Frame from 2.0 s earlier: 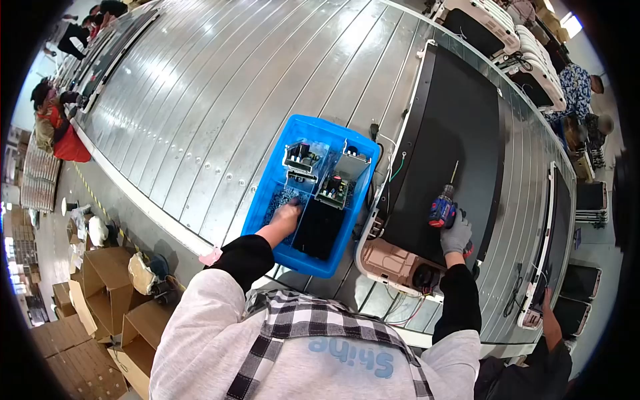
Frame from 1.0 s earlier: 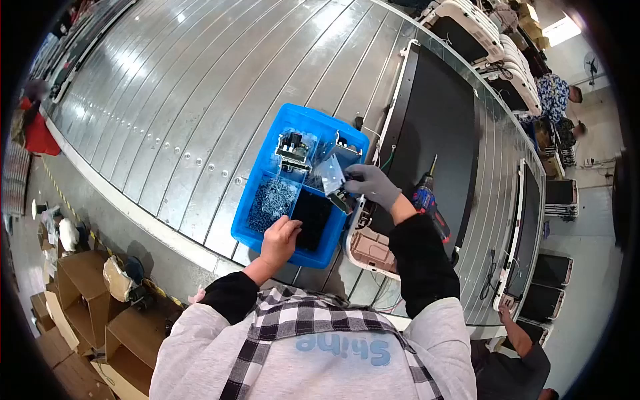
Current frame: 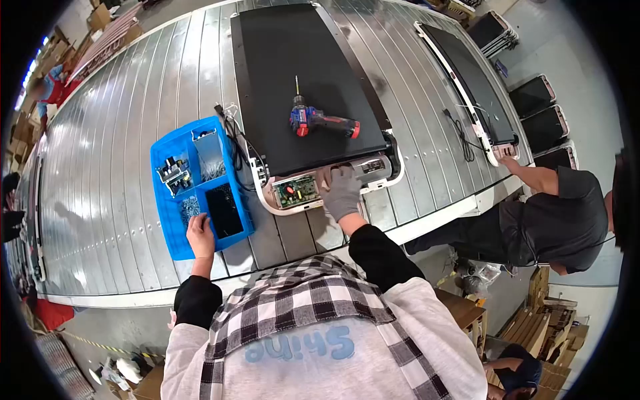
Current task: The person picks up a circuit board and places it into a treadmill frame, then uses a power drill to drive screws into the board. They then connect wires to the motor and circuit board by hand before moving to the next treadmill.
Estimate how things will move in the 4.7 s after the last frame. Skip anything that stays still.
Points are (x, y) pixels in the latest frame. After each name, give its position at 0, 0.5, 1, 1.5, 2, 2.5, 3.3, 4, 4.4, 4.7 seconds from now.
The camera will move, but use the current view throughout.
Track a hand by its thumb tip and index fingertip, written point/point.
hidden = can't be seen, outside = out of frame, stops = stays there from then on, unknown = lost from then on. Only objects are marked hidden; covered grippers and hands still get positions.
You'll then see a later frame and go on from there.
blue and red cordless drill: (310, 118) (310, 118) (310, 118) (310, 118) (310, 118) (310, 118) (310, 118) (304, 119) (317, 129) (398, 194)
bundle of colored motor wires: (341, 214) (355, 220) (362, 201) (362, 201) (366, 214) (348, 197) (344, 194) (349, 191) stops
left hand: (206, 219)/(206, 215) (319, 202)/(320, 200) (357, 205)/(359, 204) (359, 206)/(360, 207) (361, 207)/(362, 209) (341, 203)/(340, 202) (338, 194)/(336, 194) stops
right hand: (323, 188)/(334, 174) (352, 188)/(355, 192) (365, 209)/(365, 217) (366, 210)/(366, 216) (394, 239)/(394, 241) (357, 187)/(356, 185) (350, 191)/(349, 187) (335, 135)/(330, 111) (338, 137)/(332, 114) (397, 218)/(389, 202)

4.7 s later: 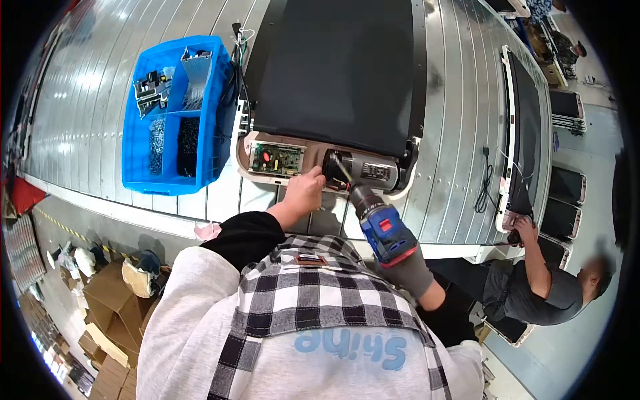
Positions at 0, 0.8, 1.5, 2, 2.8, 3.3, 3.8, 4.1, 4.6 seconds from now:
blue and red cordless drill: (384, 230) (364, 232) (348, 232) (344, 233) (344, 232) (343, 226) (407, 279) (401, 294) (354, 284)
bundle of colored motor wires: (335, 187) (337, 188) (336, 196) (336, 195) (337, 195) (338, 185) (277, 175) stops
left hand: (317, 186)/(317, 187) (318, 187)/(318, 188) (316, 191)/(319, 186) (315, 191)/(320, 185) (315, 191)/(319, 186) (316, 189)/(317, 187) (241, 208)/(236, 188) (221, 228)/(212, 215) (175, 236)/(171, 230)
right hand: (366, 259)/(369, 235) (354, 264)/(359, 254) (354, 265)/(365, 239) (351, 265)/(364, 237) (353, 262)/(366, 234) (366, 251)/(372, 231) (394, 303)/(398, 296) (390, 312)/(390, 306) (337, 307)/(337, 305)

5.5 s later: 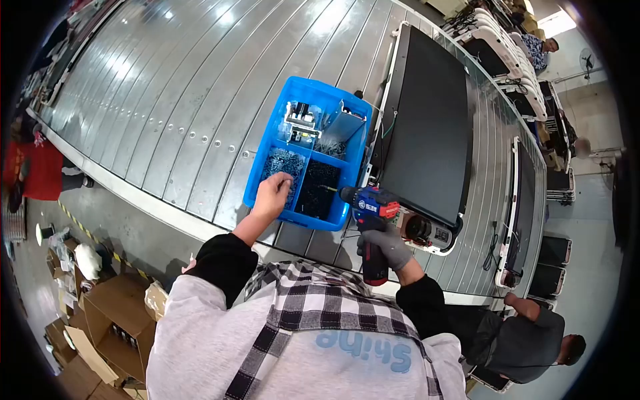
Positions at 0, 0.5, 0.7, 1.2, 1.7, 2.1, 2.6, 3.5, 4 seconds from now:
blue and red cordless drill: (374, 210) (384, 198) (361, 195) (411, 225) (458, 295) (448, 303) (448, 303) (462, 302) (451, 287)
left hand: (289, 182)/(291, 181) (307, 171)/(312, 176) (297, 171)/(306, 175) (327, 184)/(334, 189) (370, 239)/(375, 239) (389, 253)/(390, 260) (397, 250)/(396, 261) (413, 245)/(411, 255) (380, 222)/(380, 226)
right hand: (366, 235)/(363, 229) (374, 226)/(373, 220) (354, 220)/(355, 219) (403, 256)/(399, 246) (447, 318)/(448, 291) (434, 328)/(433, 303) (433, 326)/(435, 300) (446, 319)/(450, 303) (442, 305)/(444, 292)

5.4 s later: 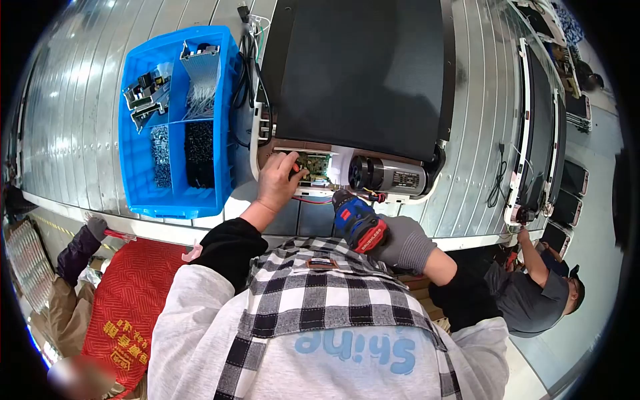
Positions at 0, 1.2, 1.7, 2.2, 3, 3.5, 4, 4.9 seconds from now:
blue and red cordless drill: (359, 223) (432, 296) (415, 309) (355, 332) (310, 168) (299, 159) (384, 232) (427, 274)
green circuit board on metal bracket: (307, 167) (301, 164) (301, 164) (301, 164) (290, 161) (282, 166) stops
left hand: (304, 172)/(298, 157) (302, 281)/(310, 273) (289, 287)/(300, 289) (259, 230)/(271, 234) (292, 165)/(282, 157) (275, 183)/(278, 175) (257, 195)/(270, 201) (300, 210)/(310, 220)
right hand: (368, 248)/(376, 233) (418, 320)/(415, 304) (400, 328)/(393, 321) (341, 335)/(329, 331) (316, 211)/(320, 202) (307, 197)/(309, 179) (373, 283)/(364, 248) (402, 305)/(401, 279)

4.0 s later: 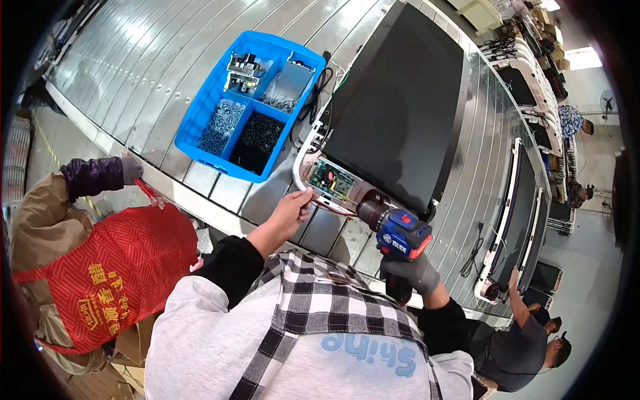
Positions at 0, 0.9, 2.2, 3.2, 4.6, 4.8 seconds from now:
blue and red cordless drill: (401, 233) (420, 275) (386, 205) (379, 254) (381, 249) (390, 223)
left hand: (308, 190)/(316, 198) (345, 207)/(349, 217) (306, 192)/(315, 191) (303, 218)/(307, 219) (313, 202)/(319, 208) (313, 203)/(318, 202)
right hand: (386, 268)/(384, 243) (397, 300)/(402, 275) (387, 227)/(387, 220) (372, 279)/(365, 266) (372, 261)/(365, 247) (379, 248)/(378, 236)

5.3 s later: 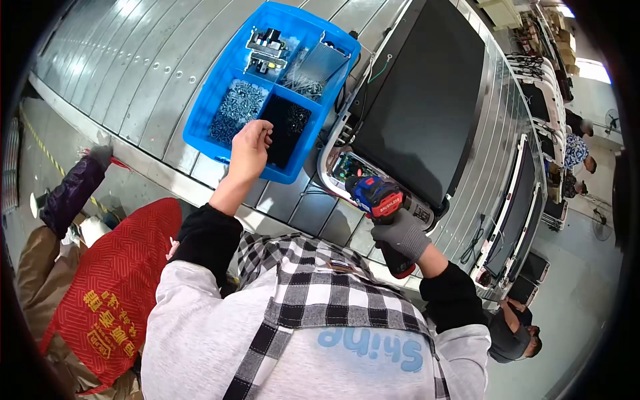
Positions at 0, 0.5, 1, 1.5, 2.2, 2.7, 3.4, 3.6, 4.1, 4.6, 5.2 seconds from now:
blue and red cordless drill: (379, 199) (377, 197) (409, 261) (402, 270) (402, 297) (419, 317) (451, 306) (465, 302) (476, 288) (483, 276) (488, 278)
blue divided parts bin: (273, 89) (273, 89) (267, 80) (220, 143) (267, 222) (358, 235) (464, 215) (470, 215) (465, 208) stops
green circuit board on metal bracket: (268, 44) (268, 44) (268, 44) (268, 44) (268, 44) (268, 44) (268, 44) (268, 44) (422, 140) (415, 149) (430, 213)
left hand: (266, 131)/(271, 126) (262, 126)/(253, 104) (234, 125)/(230, 126) (198, 203)/(193, 205) (246, 281)/(242, 276) (315, 287)/(319, 276) (442, 232)/(437, 231) (445, 232)/(436, 225) (476, 179)/(471, 172) (490, 221)/(499, 207) (468, 239)/(476, 235)
right hand: (373, 229)/(375, 225) (378, 227)/(381, 223) (391, 283)/(390, 269) (386, 296)/(387, 284) (389, 312)/(392, 300) (403, 329)/(408, 321) (441, 313)/(444, 306) (458, 306)/(457, 303) (469, 294)/(466, 292) (475, 283)/(472, 282) (481, 284)/(484, 276)

